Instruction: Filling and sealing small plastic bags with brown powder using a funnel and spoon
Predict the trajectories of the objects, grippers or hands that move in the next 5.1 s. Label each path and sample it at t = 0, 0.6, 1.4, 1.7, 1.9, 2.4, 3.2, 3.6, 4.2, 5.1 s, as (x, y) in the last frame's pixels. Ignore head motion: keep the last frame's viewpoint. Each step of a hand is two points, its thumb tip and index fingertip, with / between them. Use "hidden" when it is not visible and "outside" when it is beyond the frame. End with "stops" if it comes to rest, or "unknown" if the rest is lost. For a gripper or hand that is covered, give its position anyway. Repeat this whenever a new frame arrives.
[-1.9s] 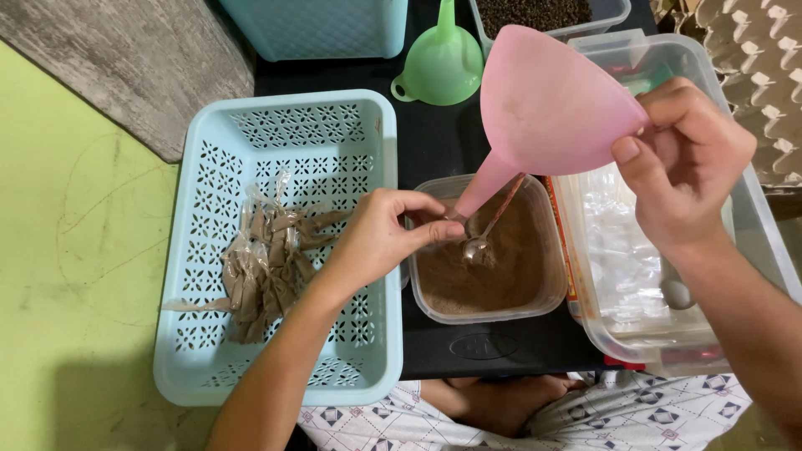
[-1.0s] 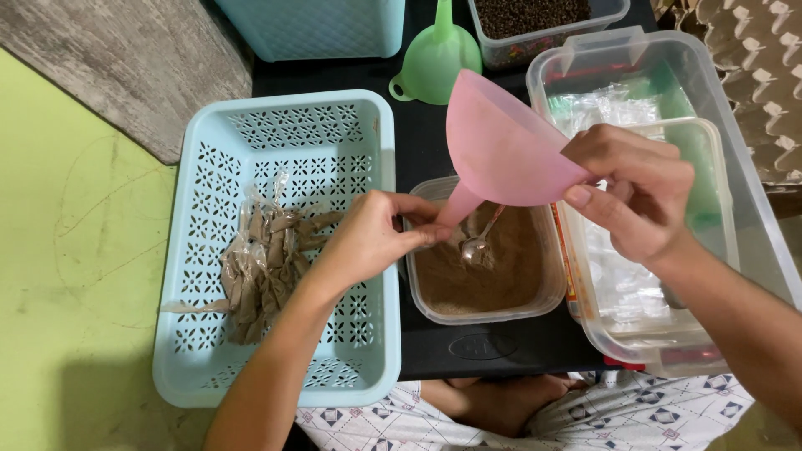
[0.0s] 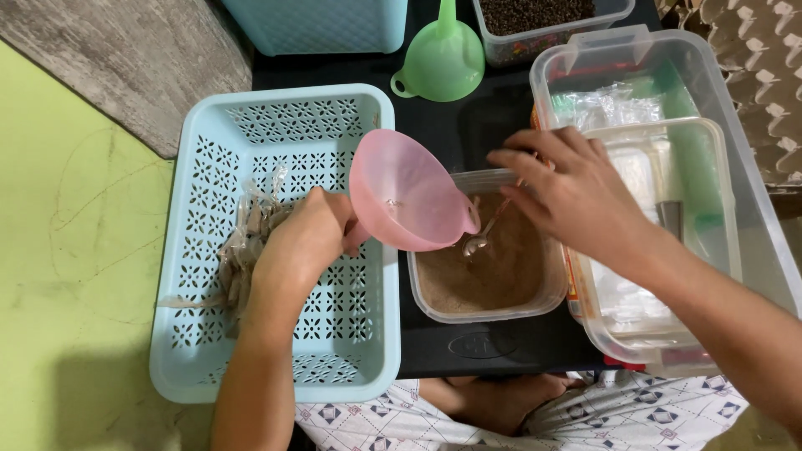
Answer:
pink plastic funnel: (403, 195) (406, 215) (406, 221) stops
small metal spoon with copper handle: (499, 213) (507, 210) (490, 203) (497, 197) (522, 184) (463, 187) (503, 192) (486, 213) (528, 178) (447, 203)
left hand: (355, 251)/(357, 259) (340, 232)/(335, 256) (357, 229)/(355, 256) (355, 229)/(354, 245) (364, 247)/(341, 250) (366, 239)/(342, 249) (366, 244)/(351, 249) (369, 239)/(361, 236) (373, 241)/(349, 248) (357, 227)/(348, 238)
right hand: (505, 188)/(499, 161) (529, 199)/(533, 185) (500, 183)/(492, 182) (521, 158)/(511, 158) (557, 122)/(550, 133) (530, 161)/(508, 159) (524, 158)/(515, 152) (495, 184)/(487, 184) (573, 106)/(568, 123) (500, 201)/(477, 200)

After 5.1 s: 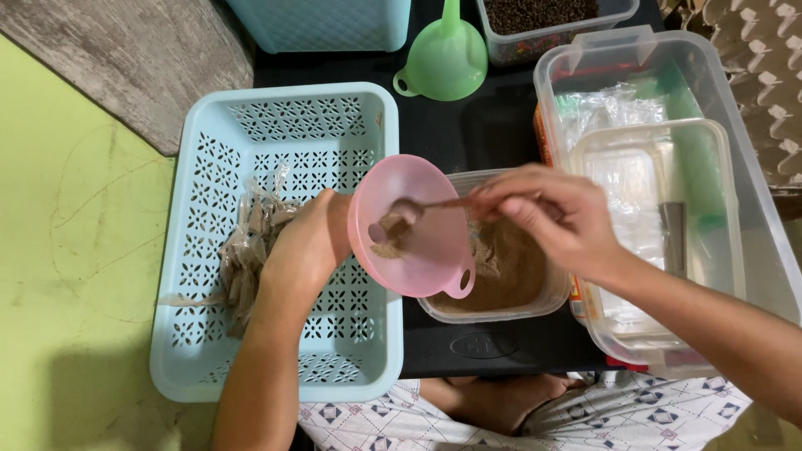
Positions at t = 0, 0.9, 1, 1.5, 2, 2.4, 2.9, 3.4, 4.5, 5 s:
small metal spoon with copper handle: (451, 203) (431, 234) (440, 224) (545, 166) (492, 212) (494, 209) (490, 211) (518, 186) (463, 191) (434, 229)
left hand: (361, 227)/(351, 238) (369, 235)/(359, 244) (370, 237)/(360, 246) (377, 242)/(365, 250) (376, 243)/(366, 247) (374, 242)/(363, 245) (374, 243)/(365, 245) (383, 240)/(372, 236) (361, 227)/(341, 227) (368, 237)/(358, 230)
right hand: (505, 201)/(482, 200) (487, 248)/(461, 258) (508, 230)/(478, 239) (623, 117)/(602, 134) (500, 186)/(492, 197) (502, 184)/(495, 191) (503, 179)/(493, 187) (551, 123)/(535, 140) (522, 199)/(500, 193) (484, 256)/(463, 257)

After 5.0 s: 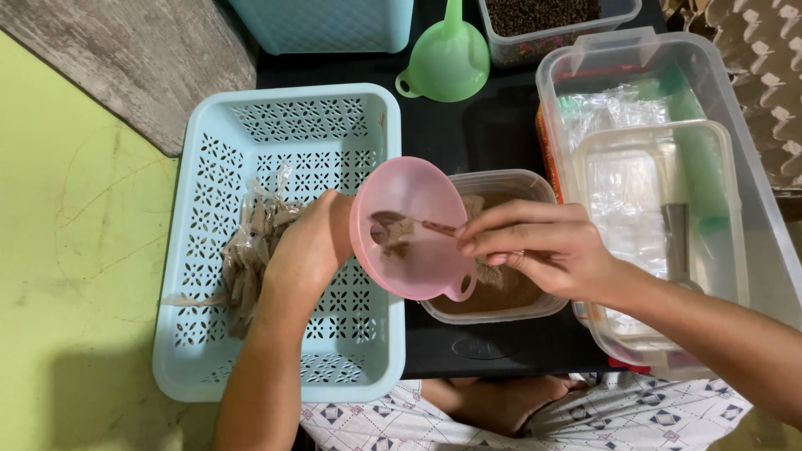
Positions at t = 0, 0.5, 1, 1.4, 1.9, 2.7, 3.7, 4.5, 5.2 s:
small metal spoon with copper handle: (435, 227) (448, 223) (437, 228) (432, 238) (454, 226) (430, 252) (446, 243) (453, 223) (445, 231)
left hand: (369, 235)/(359, 228) (365, 233)/(357, 223) (366, 235)/(357, 220) (369, 234)/(358, 216) (371, 235)/(360, 219) (371, 240)/(362, 226) (372, 246)/(354, 231) (376, 248)/(354, 225) (381, 250)/(354, 221)
right hand: (485, 254)/(464, 255) (486, 259)/(474, 251) (475, 273)/(463, 272) (474, 274)/(458, 273) (492, 255)/(470, 251) (488, 280)/(464, 288) (530, 246)/(501, 259) (523, 227)/(489, 237) (518, 213)/(485, 224)

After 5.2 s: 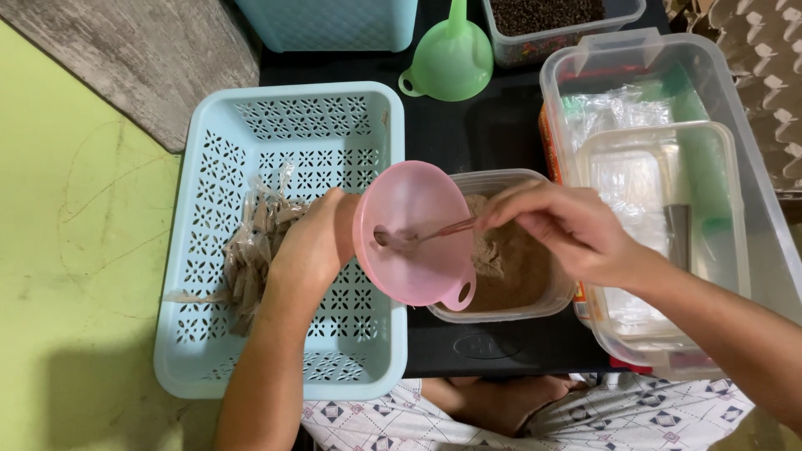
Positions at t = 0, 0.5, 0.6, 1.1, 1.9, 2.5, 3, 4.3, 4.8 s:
pink plastic funnel: (414, 233) (413, 232) (414, 232) (413, 234) (412, 233) (414, 231) (413, 233) (413, 142) (418, 125)
small metal spoon with copper handle: (449, 229) (478, 205) (464, 213) (451, 222) (442, 223) (516, 209) (532, 184) stops
left hand: (384, 248)/(357, 219) (383, 246)/(358, 215) (383, 246)/(358, 215) (383, 241)/(358, 211) (380, 247)/(358, 215) (376, 239)/(359, 229) (375, 243)/(358, 215) (436, 206)/(442, 185) (473, 225)/(465, 190)
right hand: (522, 212)/(489, 223) (530, 193)/(507, 187) (521, 197)/(497, 193) (508, 204)/(487, 196) (504, 208)/(480, 212) (529, 182)/(532, 177) (484, 266)/(477, 260) (482, 240)/(471, 224) (474, 249)/(474, 257)

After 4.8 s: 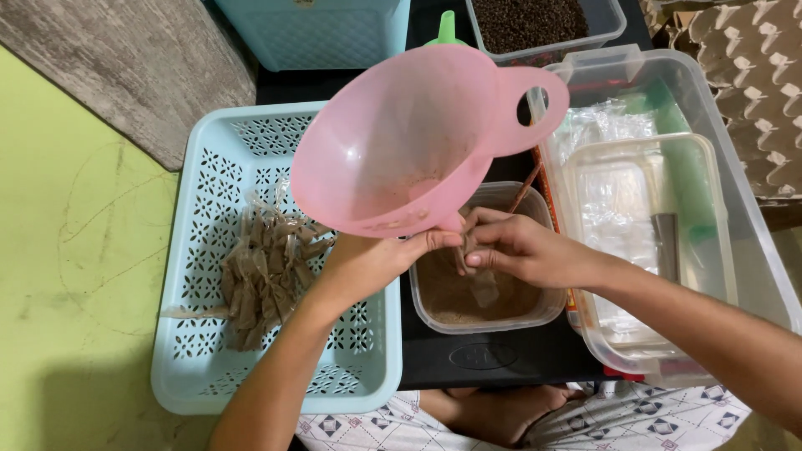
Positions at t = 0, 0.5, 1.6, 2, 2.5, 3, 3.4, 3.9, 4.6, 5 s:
pink plastic funnel: (407, 144) (448, 166) (371, 131) (373, 133) (453, 149) (514, 134) (481, 187) (481, 192) (511, 214) (511, 214)
small clear plastic bag: (469, 256) (460, 268) (457, 236) (459, 238) (452, 257) (451, 243) (453, 245) (455, 248) (464, 211) (465, 219)
left hand: (462, 239)/(454, 205) (481, 243)/(459, 208) (466, 225)/(433, 200) (458, 217)/(424, 195) (465, 245)/(461, 238) (464, 237)/(460, 213) (426, 185)/(420, 186) (494, 255)/(495, 245) (470, 223)/(473, 209) (465, 199)/(479, 215)
right hand: (465, 262)/(465, 269) (476, 240)/(453, 230) (469, 269)/(474, 254) (467, 277)/(490, 270) (602, 147)/(621, 75) (587, 183)/(602, 165) (505, 221)/(515, 207) (480, 286)/(473, 269) (522, 204)/(494, 180) (526, 198)/(497, 177)

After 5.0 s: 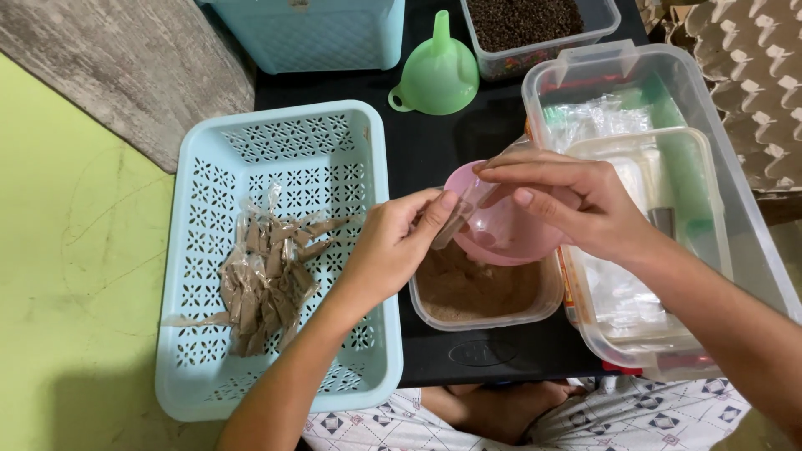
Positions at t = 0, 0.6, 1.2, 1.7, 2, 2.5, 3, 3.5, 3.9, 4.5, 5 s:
small clear plastic bag: (456, 218) (480, 180) (486, 201) (477, 213) (473, 224) (490, 210) (483, 212) (491, 212) (486, 225) (480, 212) (472, 200)
left hand: (456, 199)/(471, 213) (478, 205)/(465, 198) (453, 221)/(475, 209) (473, 224)/(466, 224) (492, 233)/(466, 231) (443, 212)/(472, 202) (454, 211)/(449, 226) (479, 225)/(473, 239) (490, 227)/(498, 212) (454, 186)/(460, 182) (470, 196)/(466, 178)
right hand: (516, 197)/(487, 176) (529, 189)/(519, 138) (514, 200)/(517, 188) (482, 217)/(473, 191) (474, 230)/(485, 203) (528, 181)/(510, 210) (518, 193)/(508, 210) (529, 180)/(519, 196) (522, 195)/(515, 213) (477, 228)/(482, 239) (483, 218)/(476, 225)

